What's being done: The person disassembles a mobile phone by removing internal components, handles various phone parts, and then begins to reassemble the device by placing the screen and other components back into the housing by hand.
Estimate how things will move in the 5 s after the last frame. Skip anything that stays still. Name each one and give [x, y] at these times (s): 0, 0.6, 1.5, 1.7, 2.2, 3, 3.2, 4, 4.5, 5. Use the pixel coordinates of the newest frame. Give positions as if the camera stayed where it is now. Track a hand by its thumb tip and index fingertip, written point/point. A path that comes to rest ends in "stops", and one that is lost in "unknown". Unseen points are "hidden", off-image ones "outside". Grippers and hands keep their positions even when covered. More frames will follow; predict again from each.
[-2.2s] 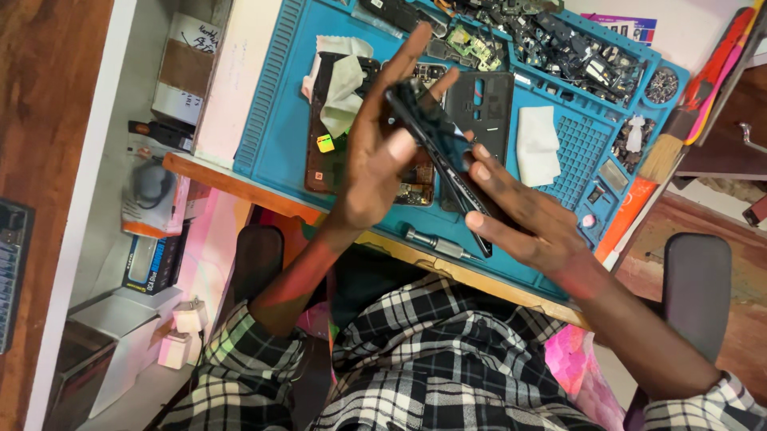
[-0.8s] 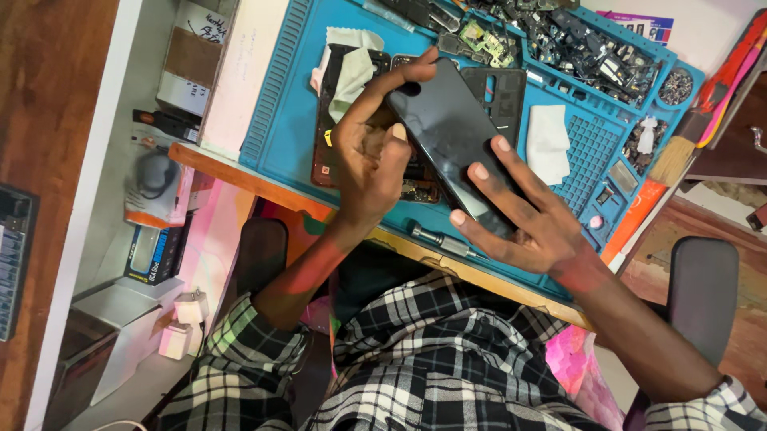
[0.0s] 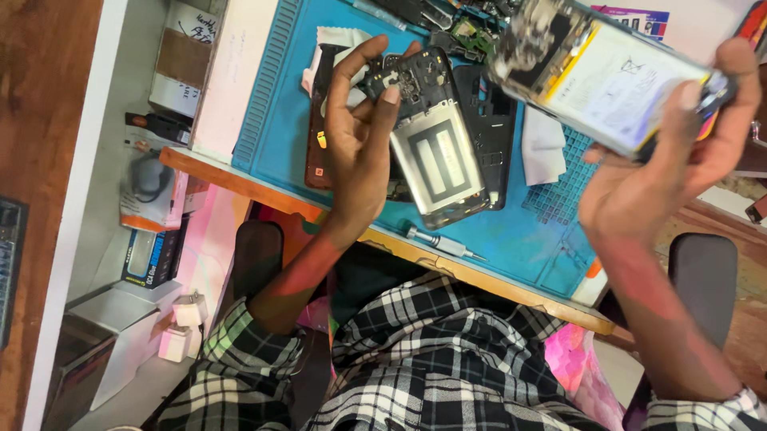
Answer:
phone screen assembly with battery: [611, 81] [573, 175] [568, 145] stops
black phone housing frame: [428, 138] [400, 138] [437, 151] [449, 157] [471, 170] [470, 175] [469, 176] [470, 178] [459, 173] [478, 163]
left hand: [395, 94]/[386, 49] [333, 76]/[383, 36] [407, 97]/[431, 61] [428, 111]/[444, 72] [462, 165]/[459, 106] [448, 156]/[450, 103] [450, 147]/[449, 95] [469, 159]/[467, 106] [442, 131]/[449, 88] [487, 178]/[468, 80]
right hand: [688, 100]/[723, 65] [555, 120]/[564, 102] [502, 134]/[506, 127] [498, 133]/[512, 121] [483, 150]/[486, 147] [484, 151]/[491, 142] [483, 150]/[485, 140] [476, 166]/[482, 149] [472, 161]/[472, 140] [487, 157]/[485, 141]

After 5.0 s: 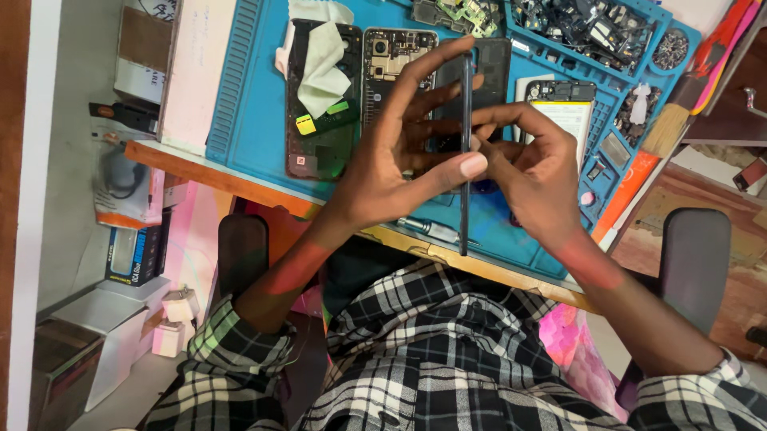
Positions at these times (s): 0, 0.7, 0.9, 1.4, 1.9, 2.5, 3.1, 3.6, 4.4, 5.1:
phone screen assembly with battery: [561, 122] [561, 122] [561, 122] [561, 122] [588, 144] [721, 91] [651, 140] [603, 110] [505, 114] [520, 120]
black phone housing frame: [466, 150] [472, 153] [475, 154] [460, 134] [454, 136] [445, 130] [448, 131] [456, 134] [466, 143] [471, 148]
left hand: [475, 167]/[453, 58] [486, 207]/[459, 60] [486, 206]/[461, 63] [471, 175]/[434, 43] [467, 173]/[430, 40] [456, 162]/[413, 43] [460, 161]/[419, 46] [471, 168]/[422, 45] [486, 182]/[437, 61] [487, 195]/[449, 63]
right hand: [477, 142]/[474, 124] [484, 137]/[485, 126] [497, 129]/[493, 112] [540, 170]/[604, 99] [524, 159]/[616, 73] [706, 98]/[724, 71] [642, 185]/[653, 137] [569, 159]/[590, 99] [497, 171]/[512, 116] [500, 171]/[513, 113]

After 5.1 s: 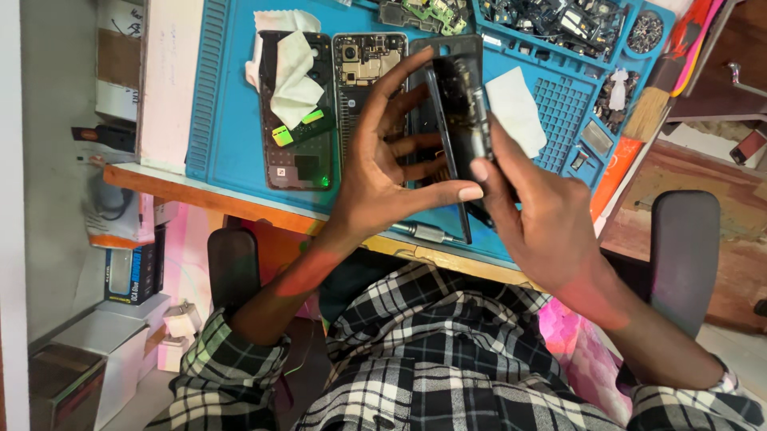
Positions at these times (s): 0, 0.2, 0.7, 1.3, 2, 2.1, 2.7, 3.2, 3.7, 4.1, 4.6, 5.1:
phone screen assembly with battery: [470, 126] [467, 146] [474, 163] [478, 146] [467, 162] [465, 164] [455, 178] [482, 145] [509, 111] hidden hidden hidden
black phone housing frame: [448, 150] [451, 152] [458, 164] [449, 163] [468, 157] [467, 159] [452, 182] [472, 120] [508, 122] [501, 104] [479, 95] [459, 99]
left hand: [468, 195]/[419, 65] [468, 197]/[420, 67] [470, 207]/[436, 78] [395, 122]/[408, 109] [401, 123]/[402, 135] [401, 122]/[400, 132] [403, 146]/[411, 133] [352, 111]/[366, 76] [406, 141]/[419, 117] [398, 133]/[408, 124] [414, 128]/[418, 105] [428, 141]/[412, 94]
right hand: [481, 170]/[489, 111] [473, 181]/[473, 114] [469, 188]/[486, 155] [482, 181]/[486, 142] [504, 158]/[503, 124] [504, 160]/[504, 125] [488, 187]/[471, 159] [569, 128]/[562, 102] [607, 109]/[585, 98] [582, 104]/[556, 110] [570, 92]/[532, 95] [557, 101]/[516, 103]

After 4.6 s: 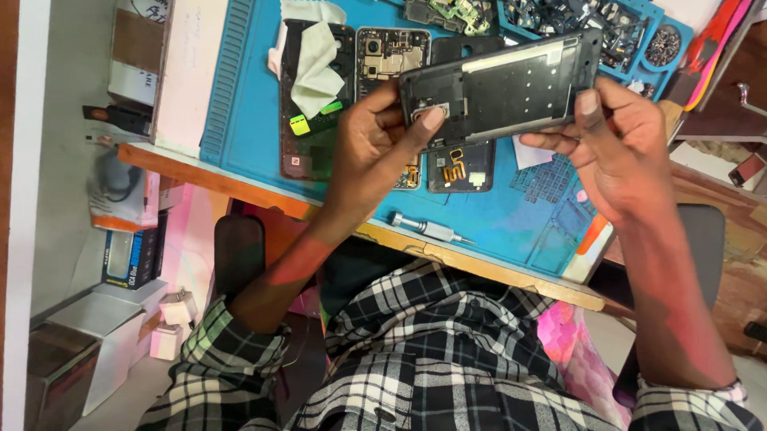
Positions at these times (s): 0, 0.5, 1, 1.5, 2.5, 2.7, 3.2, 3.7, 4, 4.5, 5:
phone screen assembly with battery: hidden hidden hidden [508, 136] hidden hidden hidden [455, 112] [448, 152] [455, 158] [463, 169]
black phone housing frame: [500, 92] [480, 95] [482, 110] [508, 142] [490, 151] [499, 158] [475, 126] [438, 120] [448, 155] [463, 187] [470, 195]
left hand: [434, 122]/[438, 99] [447, 136]/[433, 88] [458, 152]/[432, 92] [455, 146]/[464, 119] [447, 167]/[453, 144] [448, 172]/[454, 147] [443, 155]/[453, 132] [418, 153]/[414, 112] [432, 158]/[437, 150] [459, 207]/[453, 121] [435, 234]/[418, 161]
right hand: [592, 94]/[551, 96] [578, 102]/[535, 103] [519, 145]/[523, 109] [533, 146]/[535, 146] [532, 177]/[525, 162] [531, 170]/[529, 160] [517, 168]/[517, 180] [501, 178]/[491, 154] [537, 167]/[514, 145] [579, 164]/[545, 140] [528, 178]/[523, 144]

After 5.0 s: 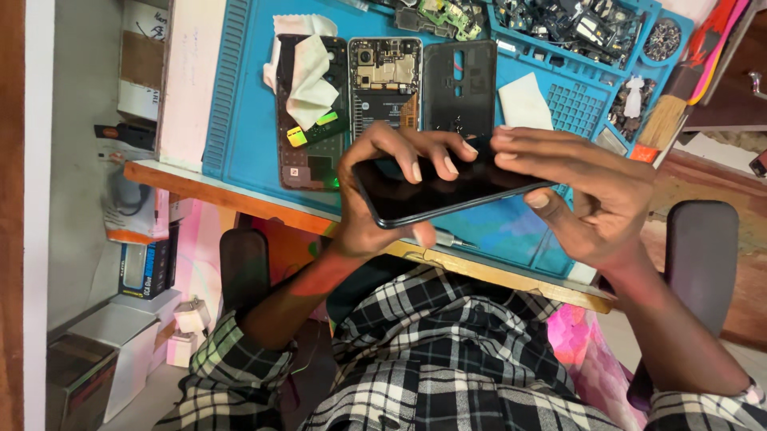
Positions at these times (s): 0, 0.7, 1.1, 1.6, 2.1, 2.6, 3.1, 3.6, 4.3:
phone screen assembly with battery: [453, 180] [452, 184] [487, 185] [484, 187] [469, 173] [454, 161] [463, 174] stops
black phone housing frame: [461, 205] [456, 204] [479, 208] [481, 195] [501, 192] [452, 165] [463, 177] stops
left hand: [427, 244]/[410, 174] [464, 218]/[420, 172] [456, 210]/[470, 172] [436, 187]/[452, 179] [446, 197]/[465, 173] [393, 156]/[416, 144] [426, 164]/[441, 163] [443, 177]/[458, 165] [457, 181]/[465, 181]
right hand: [517, 186]/[511, 153] [494, 201]/[507, 159] [541, 166]/[535, 144] [517, 178]/[516, 155] [517, 150]/[501, 185] [480, 199]/[493, 155] [481, 187]/[497, 151] [472, 192]/[483, 153] [471, 181]/[481, 141]

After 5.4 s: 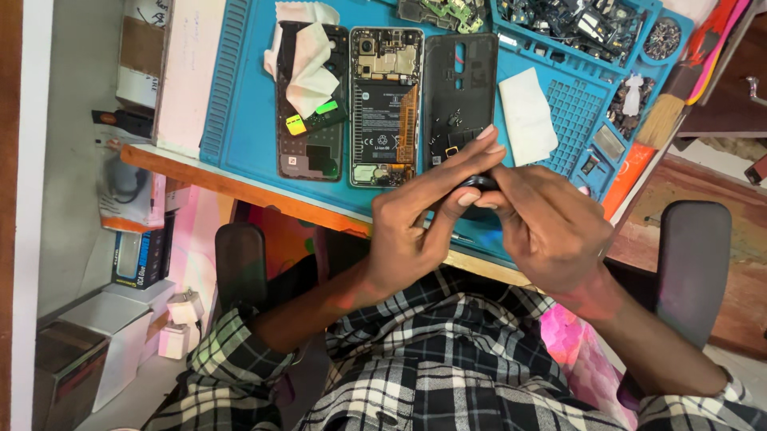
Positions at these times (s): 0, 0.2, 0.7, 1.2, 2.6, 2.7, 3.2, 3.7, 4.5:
phone screen assembly with battery: [479, 181] [475, 182] [480, 180] [483, 162] [476, 137] [483, 135] [486, 104] [501, 169] [500, 113]
black phone housing frame: [479, 183] [475, 179] [484, 162] [483, 154] hidden hidden hidden hidden [500, 120]
left hand: [473, 188]/[490, 152] [461, 181]/[479, 155] [428, 160]/[457, 143] [378, 142]/[409, 137] [363, 102]/[393, 74] [365, 103]/[396, 67] [371, 100]/[403, 42] [488, 227]/[503, 188] [376, 117]/[407, 107]
right hand: [484, 188]/[496, 164] [472, 197]/[488, 165] [492, 179]/[498, 155] [518, 181]/[534, 151] [537, 210]/[580, 133] [542, 210]/[588, 130] [590, 116]/[594, 64] [550, 115]/[523, 103] [570, 133]/[582, 94]

